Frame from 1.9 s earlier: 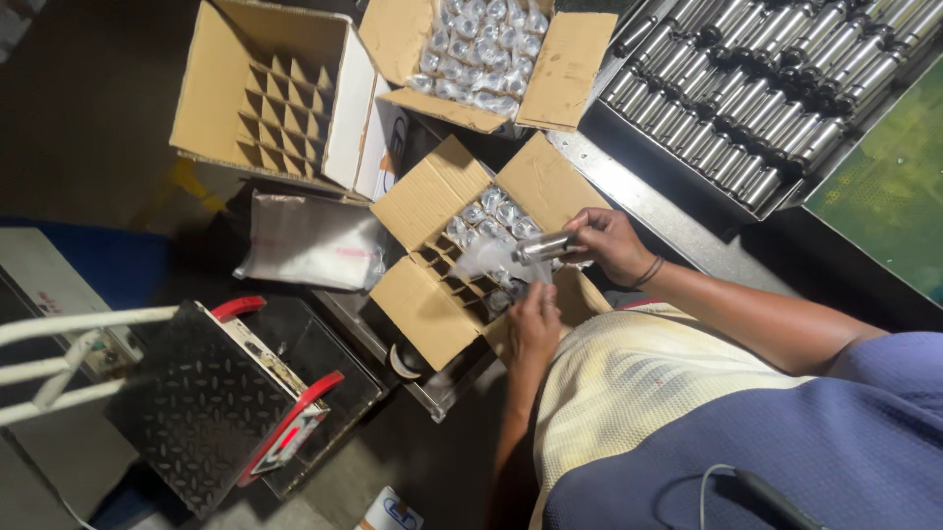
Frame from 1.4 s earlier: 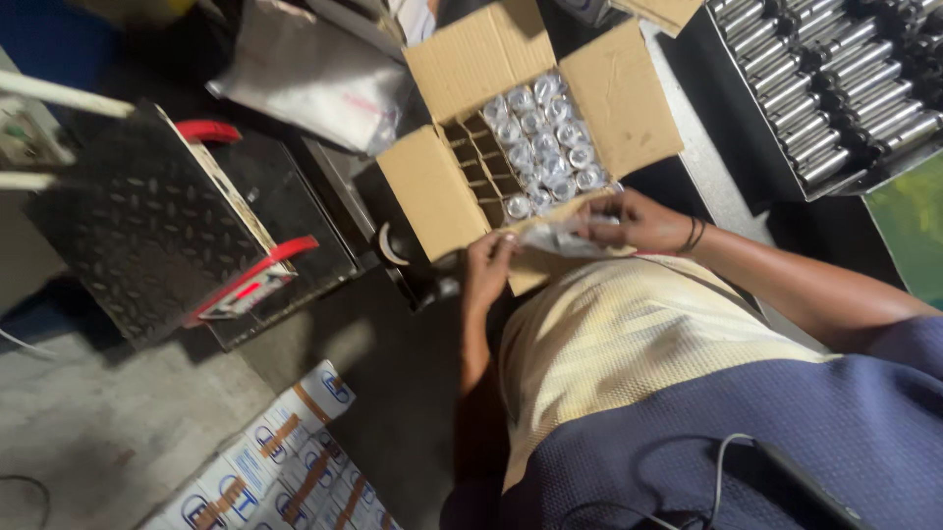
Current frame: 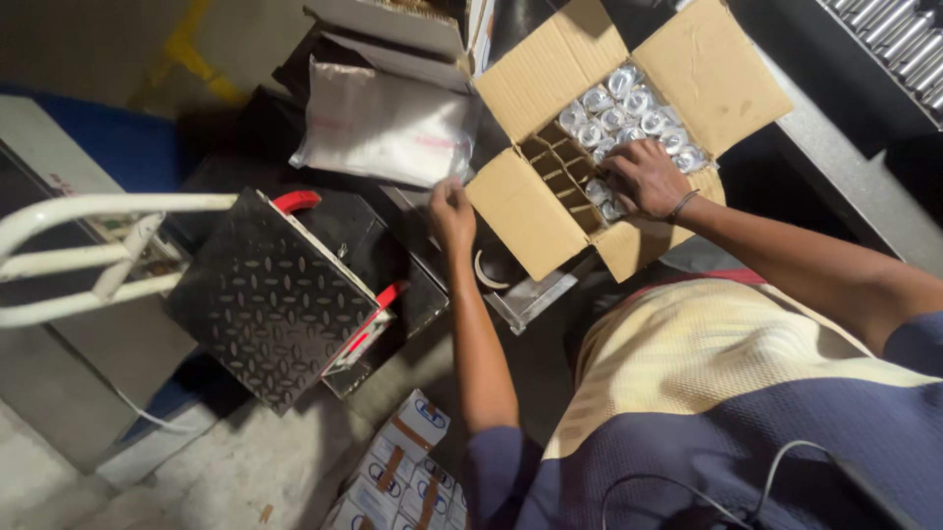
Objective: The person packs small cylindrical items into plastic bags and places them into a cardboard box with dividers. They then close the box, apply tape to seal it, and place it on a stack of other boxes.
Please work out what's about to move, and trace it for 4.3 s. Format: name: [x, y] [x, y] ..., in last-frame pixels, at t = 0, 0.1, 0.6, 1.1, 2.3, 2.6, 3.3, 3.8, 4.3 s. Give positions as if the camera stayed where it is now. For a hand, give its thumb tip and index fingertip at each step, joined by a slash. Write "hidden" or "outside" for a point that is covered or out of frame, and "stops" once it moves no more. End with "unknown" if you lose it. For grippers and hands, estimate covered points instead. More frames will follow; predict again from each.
white bundle of plastic bags: hidden hidden hidden hidden hidden [431, 135] [427, 126] [460, 146] [574, 174]
left hand: [464, 181]/[461, 174] [472, 150]/[478, 139] [480, 151]/[467, 120] [456, 148]/[435, 136] [422, 130]/[420, 133] [416, 123]/[413, 124] [437, 124]/[421, 129] [444, 156]/[461, 139] [551, 182]/[559, 178]
right hand: [616, 187]/[605, 165] [617, 186]/[606, 163] [617, 189]/[611, 166] [618, 189]/[612, 168] [619, 188]/[612, 167] [618, 194]/[612, 170] [613, 195]/[608, 170] [597, 183]/[612, 131] [624, 242]/[594, 182]

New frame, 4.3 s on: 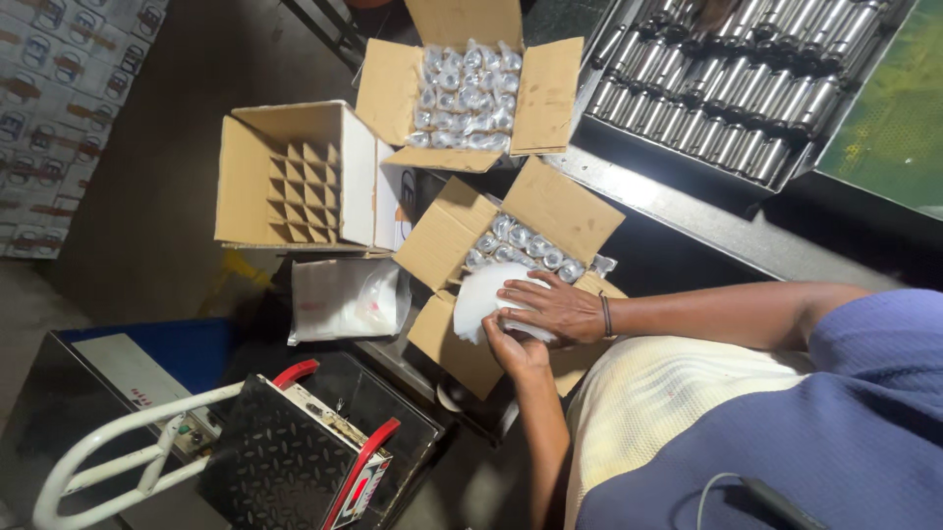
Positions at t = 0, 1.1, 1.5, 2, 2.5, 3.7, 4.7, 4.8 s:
white bundle of plastic bags: [498, 302] [585, 312] [584, 312] [559, 312] [590, 321] [555, 313] [537, 298] [536, 273]
clear plastic bag: hidden hidden hidden hidden hidden hidden [592, 287] [575, 278]
left hand: [488, 311]/[496, 305] [547, 349]/[529, 304] [567, 341]/[533, 312] [521, 341]/[509, 324] [562, 346]/[536, 311] [584, 294]/[577, 306] [548, 279]/[542, 279] [558, 275]/[547, 274]
right hand: [553, 350]/[502, 309] [589, 277]/[568, 267] [595, 287]/[564, 261] [587, 291]/[566, 287] [594, 304]/[562, 279] [572, 334]/[551, 328] [591, 266]/[596, 262] [593, 267]/[591, 246]

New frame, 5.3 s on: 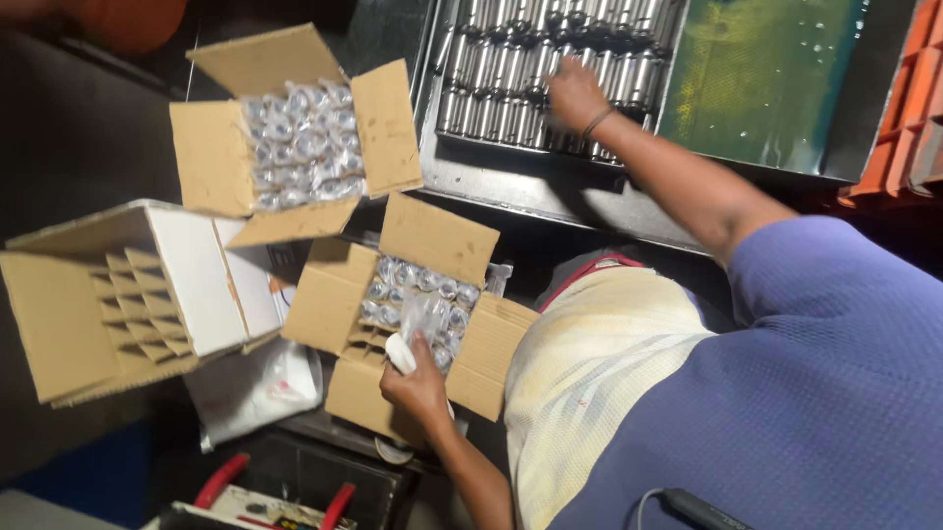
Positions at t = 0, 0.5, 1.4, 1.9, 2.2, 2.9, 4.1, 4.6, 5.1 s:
white bundle of plastic bags: [402, 356] [444, 331] [501, 325] [481, 404] [478, 409] [444, 327] [432, 359] [490, 312] [483, 428]
shiny metal cylinder: hidden [549, 76] [458, 326] [403, 339] [383, 306] [398, 347] stops
clear plastic bag: [427, 318] [456, 286] [437, 341] [380, 346] [380, 307] [398, 347] stops
shiny metal cylinder: hidden hidden hidden hidden hidden hidden hidden [465, 298] [440, 360]
clear plastic bag: hidden hidden hidden hidden hidden [429, 302] [433, 320] [435, 310] [438, 362]
left hand: [417, 330]/[413, 343] [454, 310]/[452, 313] [499, 323]/[506, 320] [446, 392]/[449, 390] [456, 404]/[452, 388] [454, 324]/[439, 316] [443, 338]/[444, 339] [494, 308]/[488, 303] [443, 424]/[458, 419]
right hand: [540, 118]/[537, 68] [534, 88]/[555, 73] [483, 303]/[464, 308] [422, 338]/[403, 327] [404, 311]/[388, 308] [465, 326]/[454, 303] unknown

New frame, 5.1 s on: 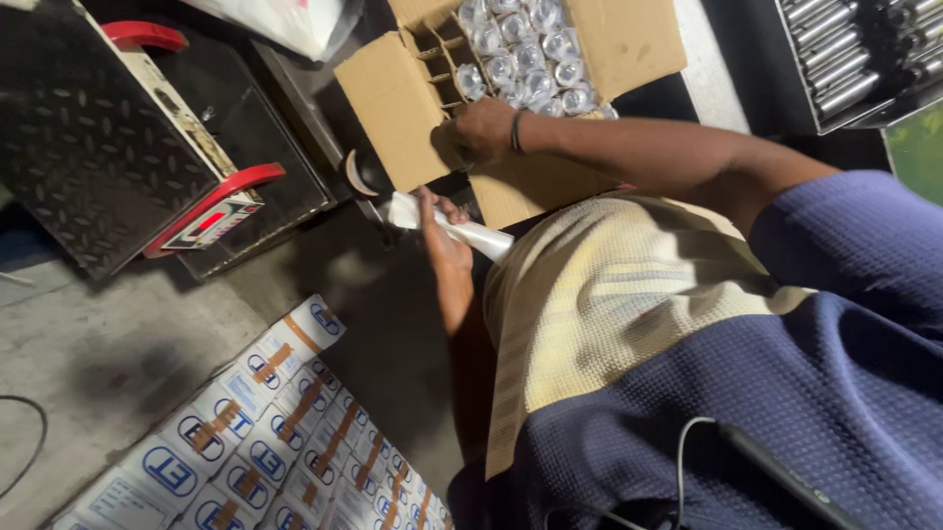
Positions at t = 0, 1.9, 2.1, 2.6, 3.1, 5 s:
white bundle of plastic bags: [449, 227] [526, 108] [524, 108] [476, 185] [461, 217] [524, 118]
clear plastic bag: [458, 140] [476, 133] stops
shiny metal cylinder: hidden hidden [595, 101] [530, 153] [456, 106] hidden
clear plastic bag: hidden [568, 92] [562, 78] [518, 150] [453, 106] hidden
left hand: [421, 193]/[434, 201] [558, 99]/[541, 104] [553, 96]/[542, 102] [463, 141]/[475, 134] [451, 191]/[459, 180] [552, 109]/[542, 122]

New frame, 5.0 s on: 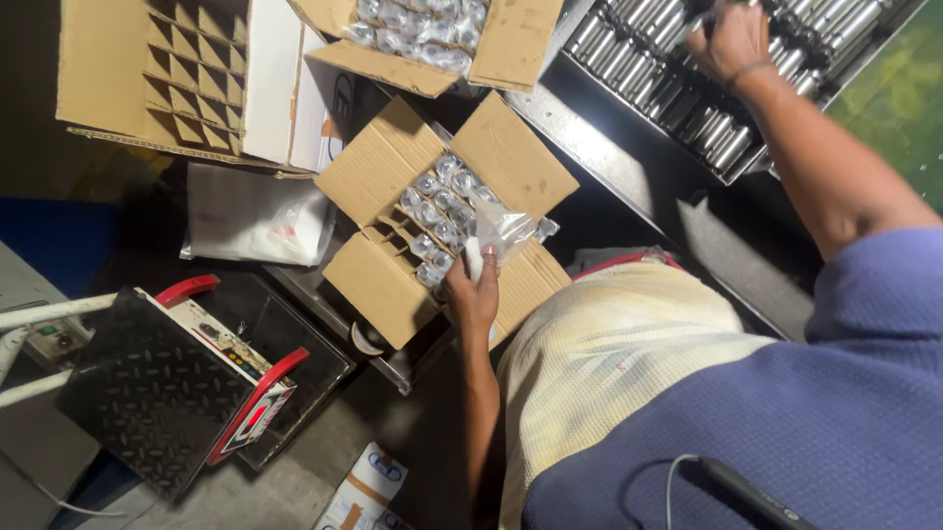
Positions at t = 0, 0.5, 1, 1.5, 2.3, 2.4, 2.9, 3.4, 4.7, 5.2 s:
white bundle of plastic bags: [474, 261] [485, 254] [442, 338] [451, 345] [469, 281] [452, 249] [445, 260] [493, 250] [439, 271] [442, 264]
shiny metal cylinder: [704, 29] [515, 228] [409, 256] [396, 249] hidden hidden hidden hidden hidden hidden
clear plastic bag: [502, 230] [475, 225] [405, 263] [395, 252] hidden hidden hidden hidden hidden hidden
shiny metal cylinder: hidden hidden hidden hidden hidden hidden [692, 78] [495, 225] hidden hidden
clear plastic bag: hidden hidden hidden hidden [488, 253] [493, 222] [474, 217] [460, 237] hidden hidden
clear plastic bag: hidden hidden hidden hidden hidden hidden hidden hidden [484, 248] [463, 240]
left hand: [492, 248]/[491, 257] [493, 241]/[502, 237] [402, 315]/[418, 320] [426, 330]/[433, 314] [479, 240]/[476, 242] [473, 247]/[461, 248] [464, 245]/[463, 250] [501, 243]/[504, 243] [450, 244]/[446, 241] [461, 249]/[450, 258]
right hand: [677, 24]/[692, 13] [534, 230]/[511, 211] [416, 270]/[404, 262] [407, 258]/[402, 248] [496, 251]/[477, 219] [528, 207]/[523, 174] [672, 85]/[692, 90] [508, 228]/[482, 210] [501, 215]/[500, 197] [645, 89]/[647, 85]

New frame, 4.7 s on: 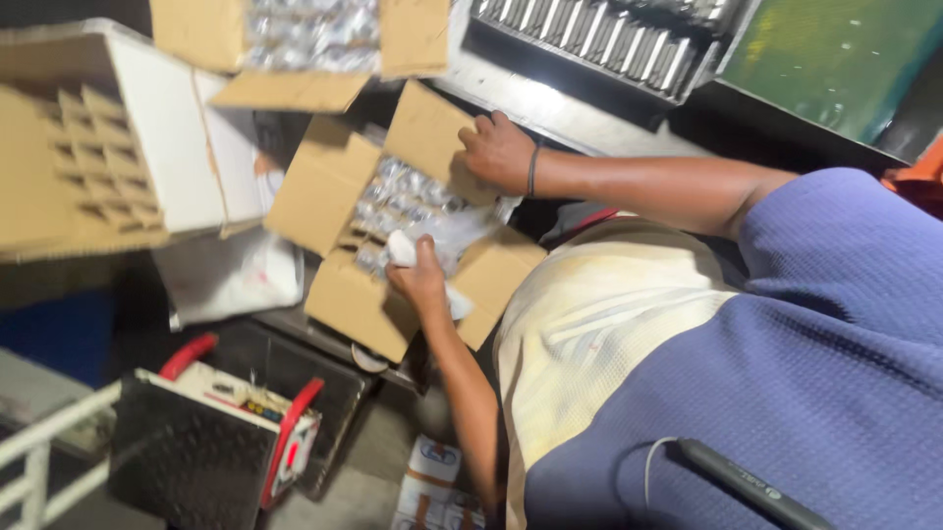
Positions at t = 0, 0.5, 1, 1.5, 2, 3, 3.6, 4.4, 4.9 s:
white bundle of plastic bags: [420, 268] [415, 265] [429, 264] [453, 254] [456, 343] [465, 263] [459, 249] [426, 275] [454, 261]
shiny metal cylinder: hidden hidden outside [449, 214] [349, 248] hidden hidden hidden hidden
clear plastic bag: [458, 233] [430, 235] [447, 221] [423, 225] [346, 251] hidden hidden hidden hidden
shiny metal cylinder: hidden hidden hidden hidden hidden hidden hidden outside [476, 211]
clear plastic bag: hidden hidden hidden hidden hidden [505, 251] [475, 218] [439, 231] [428, 202]
left hand: [422, 239]/[418, 236] [429, 245]/[422, 256] [440, 243]/[440, 249] [454, 236]/[464, 239] [421, 323]/[429, 321] [466, 224]/[451, 225] [469, 230]/[467, 240] [440, 255]/[436, 263] [462, 244]/[463, 252]
right hand: [463, 196]/[457, 177] [575, 17]/[577, 12] outside [465, 214]/[443, 203] [344, 270]/[344, 255] [480, 241]/[453, 220] [488, 219]/[461, 200] outside [493, 183]/[491, 185]

